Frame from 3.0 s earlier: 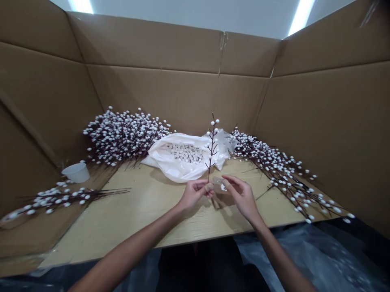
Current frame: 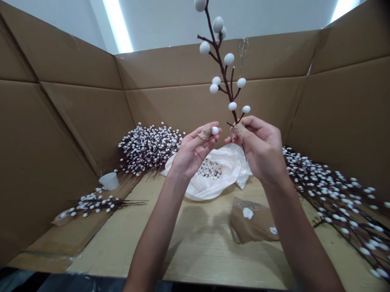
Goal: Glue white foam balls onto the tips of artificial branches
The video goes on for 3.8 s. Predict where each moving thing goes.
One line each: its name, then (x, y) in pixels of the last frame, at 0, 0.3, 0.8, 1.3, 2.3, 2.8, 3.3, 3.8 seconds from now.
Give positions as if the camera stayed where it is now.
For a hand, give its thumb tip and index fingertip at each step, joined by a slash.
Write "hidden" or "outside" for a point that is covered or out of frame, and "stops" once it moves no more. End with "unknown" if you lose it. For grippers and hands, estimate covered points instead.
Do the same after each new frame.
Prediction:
brown artificial branch with white balls: (225, 79) (210, 82) (201, 88) (198, 95) (196, 105) (194, 107) (194, 109) (189, 108)
white foam ball: (215, 130) (213, 129) (215, 130) (216, 133) (216, 137) (217, 137) (217, 139) hidden
left hand: (211, 130)/(215, 126) (209, 128)/(212, 126) (211, 131)/(213, 128) (211, 133)/(213, 129) (215, 137)/(214, 135) (216, 139)/(213, 134) (219, 140)/(217, 135) (210, 139)/(212, 131)
right hand: (234, 127)/(236, 132) (228, 131)/(233, 137) (225, 132)/(229, 139) (224, 134)/(228, 141) (219, 139)/(224, 144) (219, 138)/(224, 144) (219, 138)/(224, 144) (210, 140)/(214, 144)

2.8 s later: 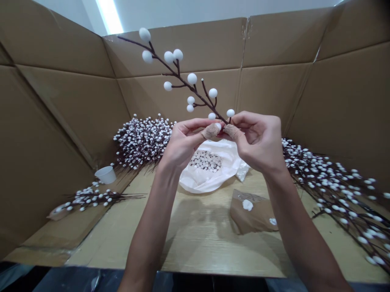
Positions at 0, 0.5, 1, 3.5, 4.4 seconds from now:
brown artificial branch with white balls: (193, 90) (192, 93) (187, 93) (197, 98) (193, 121)
left hand: (218, 128)/(214, 122) (220, 129)/(218, 124) (210, 128)/(212, 120) (216, 139)/(211, 138) (201, 123)/(199, 126)
right hand: (221, 127)/(226, 134) (220, 128)/(226, 134) (210, 129)/(215, 134) unknown

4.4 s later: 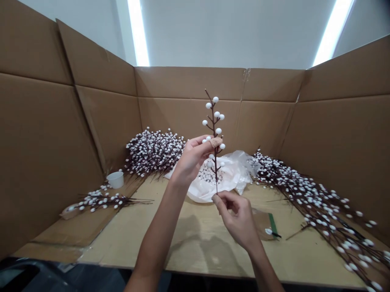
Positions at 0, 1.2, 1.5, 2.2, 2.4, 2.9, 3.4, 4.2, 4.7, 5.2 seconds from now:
brown artificial branch with white balls: (215, 140) (209, 138) (191, 130) (204, 131) (205, 132) (214, 140) (226, 143) (231, 147) (229, 147) (225, 147)
white foam ball: hidden (201, 161) (185, 156) (194, 161) (194, 161) (202, 163) (212, 165) (216, 167) hidden hidden
white foam ball: hidden hidden hidden hidden hidden (233, 143) (243, 141) (245, 145) (240, 145) (234, 146)
left hand: (223, 142)/(221, 144) (214, 144)/(214, 144) (200, 137)/(199, 136) (211, 141)/(210, 141) (212, 142)/(210, 141) (221, 147)/(220, 144) (232, 149)/(230, 149) (239, 155)/(235, 154) (238, 155)/(233, 154) (237, 152)/(229, 155)
right hand: (214, 198)/(216, 210) (203, 196)/(205, 206) (232, 173)/(225, 173) (212, 178)/(210, 179) (213, 176)/(211, 177) (234, 143)/(229, 144) (245, 146)/(240, 138) (248, 141)/(247, 146) (243, 143)/(243, 145) (236, 144)/(235, 147)

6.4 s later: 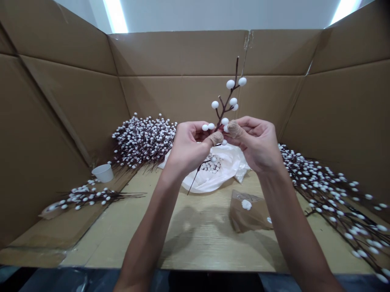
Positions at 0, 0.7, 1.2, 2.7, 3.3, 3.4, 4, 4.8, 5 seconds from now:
brown artificial branch with white balls: (216, 129) (216, 130) (215, 130) (237, 133) (245, 128) stops
left hand: (235, 133)/(222, 141) (234, 134)/(220, 144) (230, 135)/(219, 145) (239, 142)/(236, 143) (197, 166)/(201, 168) (197, 165)/(201, 166) (217, 159)/(223, 154) (216, 117)/(219, 110) (212, 117)/(216, 111)
right hand: (230, 125)/(228, 129) (226, 126)/(225, 128) (225, 127)/(223, 128) (237, 113)/(234, 117) (244, 114)/(242, 117) (245, 113)/(243, 117) (242, 116)/(240, 119) (241, 118)/(236, 121) (238, 119)/(234, 120)

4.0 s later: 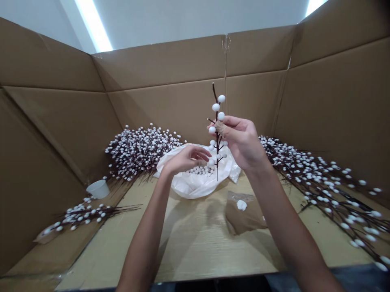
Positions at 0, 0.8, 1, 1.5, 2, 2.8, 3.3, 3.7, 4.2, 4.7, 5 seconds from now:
left hand: (205, 164)/(211, 159) (190, 127)/(193, 119) (187, 126)/(190, 120) (189, 126)/(193, 121) (191, 127)/(192, 123) (195, 126)/(192, 126) (196, 126)/(192, 128) (196, 126)/(193, 128) (196, 126)/(192, 128) (200, 126)/(194, 130) (201, 129)/(195, 131)
right hand: (212, 124)/(213, 125) (207, 127)/(206, 129) (205, 128)/(204, 129) (204, 128)/(202, 129) (204, 131)/(203, 134) (204, 130)/(204, 134) (206, 128)/(203, 131) (204, 129)/(203, 134) (205, 131)/(201, 133) (207, 132)/(203, 134) (208, 133)/(204, 134)

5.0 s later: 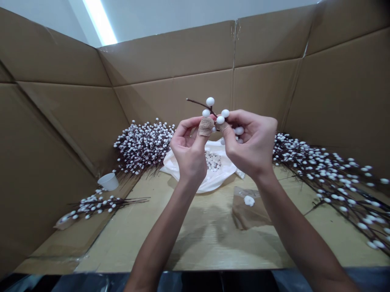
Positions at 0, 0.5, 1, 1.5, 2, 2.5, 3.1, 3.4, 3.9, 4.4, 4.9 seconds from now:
brown artificial branch with white balls: (223, 126) (225, 125) (224, 128) (210, 136) (197, 143) (178, 157) (167, 166) (172, 169) (175, 168) (181, 170) (177, 172)
white foam ball: (209, 122) (209, 120) (210, 119) (196, 129) (183, 135) (168, 138) (163, 141) (169, 145) (171, 145) (178, 147) (174, 149)
left hand: (211, 119)/(205, 122) (212, 119)/(206, 122) (203, 116)/(203, 116) (193, 117)/(196, 114) (186, 116)/(186, 117) (168, 118)/(172, 120) (160, 118)/(168, 124) (166, 121)/(173, 129) (171, 127)/(172, 129) (172, 126)/(173, 129) (178, 132)/(179, 132)
right hand: (219, 125)/(214, 126) (220, 124)/(214, 125) (213, 122)/(214, 125) (200, 132)/(203, 135) (189, 142)/(190, 143) (206, 160)/(209, 164) (203, 124)/(193, 131) (195, 130)/(192, 137) (217, 164)/(213, 166) (217, 170)/(213, 172) (209, 165)/(203, 159)

